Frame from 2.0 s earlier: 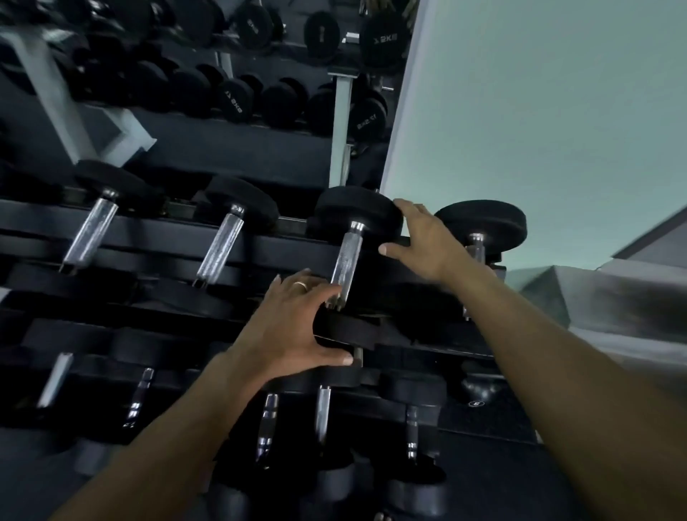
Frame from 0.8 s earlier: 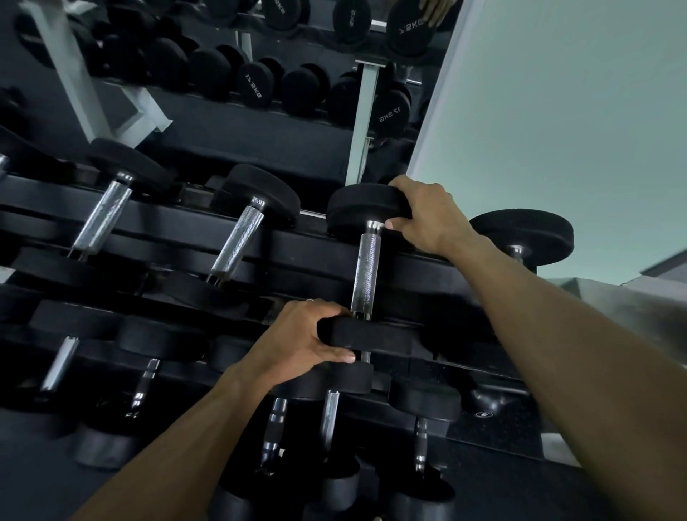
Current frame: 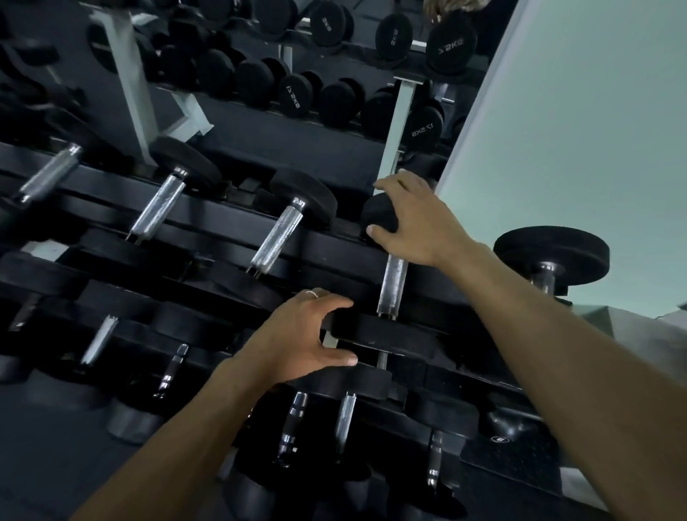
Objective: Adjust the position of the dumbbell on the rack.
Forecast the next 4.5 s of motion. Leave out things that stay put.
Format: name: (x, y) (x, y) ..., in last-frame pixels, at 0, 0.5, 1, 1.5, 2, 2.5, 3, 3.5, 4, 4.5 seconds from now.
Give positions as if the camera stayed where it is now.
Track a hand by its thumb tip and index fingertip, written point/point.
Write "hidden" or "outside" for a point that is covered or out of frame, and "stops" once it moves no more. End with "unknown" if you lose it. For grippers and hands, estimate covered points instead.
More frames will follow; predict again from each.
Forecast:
left hand: (359, 357)/(354, 298) (246, 312)/(253, 250) (245, 306)/(252, 268) (248, 303)/(253, 270) (245, 302)/(248, 264) (174, 267)/(175, 229) (122, 268)/(133, 225) (126, 267)/(134, 238) (125, 266)/(128, 237) (71, 247)/(74, 209)
right hand: (369, 227)/(376, 180) (303, 218)/(325, 171) (308, 205)/(310, 181) (302, 199)/(301, 177) (290, 195)/(292, 163) (202, 199)/(213, 157) (183, 175)/(195, 140) (186, 168)/(186, 145) (180, 167)/(184, 143) (103, 154)/(112, 119)

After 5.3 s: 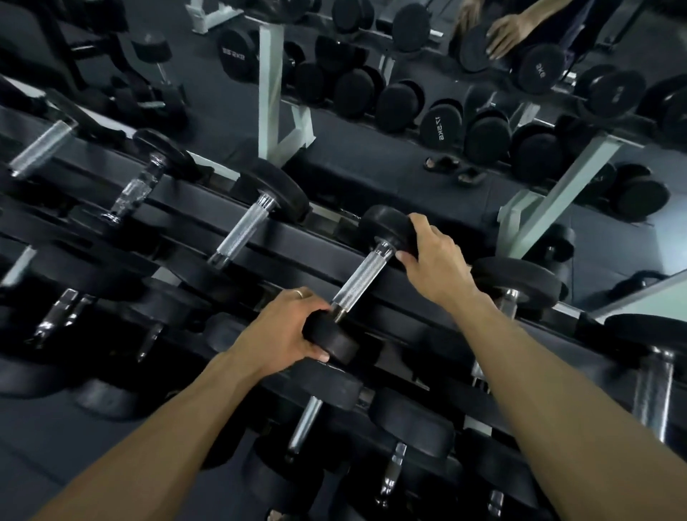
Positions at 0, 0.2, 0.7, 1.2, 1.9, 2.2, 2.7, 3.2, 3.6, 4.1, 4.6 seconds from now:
left hand: (330, 361)/(332, 311) (340, 364)/(339, 324) (339, 363)/(338, 321) (318, 337)/(306, 288) (205, 298)/(209, 257) (209, 297)/(210, 259) (210, 296)/(208, 259) (136, 248)/(128, 217) (100, 245)/(99, 201) (98, 238)/(106, 211) (92, 236)/(100, 198)
right hand: (398, 252)/(408, 218) (390, 246)/(394, 213) (387, 244)/(391, 211) (341, 234)/(355, 192) (270, 196)/(281, 160) (263, 189)/(265, 156) (263, 189)/(265, 154) (171, 162)/(188, 130) (156, 156)/(171, 129) (151, 151)/(159, 138) (141, 145)/(149, 123)

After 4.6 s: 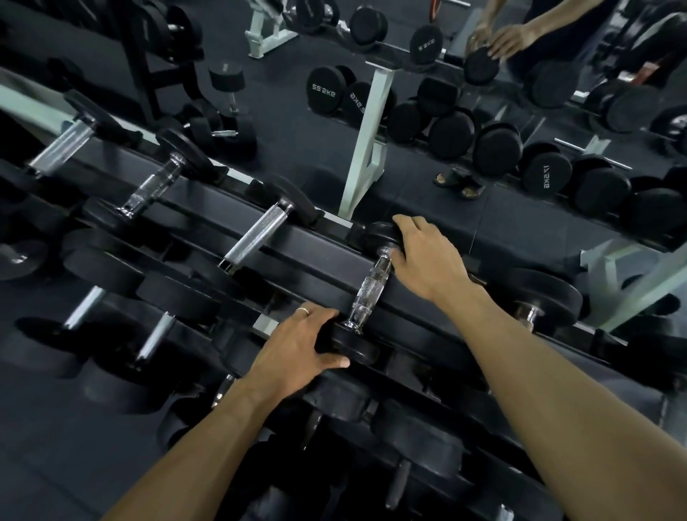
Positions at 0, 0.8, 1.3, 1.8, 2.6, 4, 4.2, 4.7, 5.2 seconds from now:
left hand: (351, 359)/(340, 305) (229, 298)/(227, 244) (235, 301)/(231, 258) (236, 299)/(234, 259) (188, 272)/(180, 211) (114, 235)/(125, 209) (114, 238)/(126, 205) (35, 194)/(29, 161) (19, 189)/(26, 165)
right hand: (393, 247)/(396, 219) (286, 203)/(300, 176) (284, 200)/(293, 194) (278, 194)/(285, 185) (220, 180)/(238, 156) (182, 154)/(184, 142) (180, 154)/(183, 145) (93, 115)/(115, 91) (93, 117)/(105, 108)

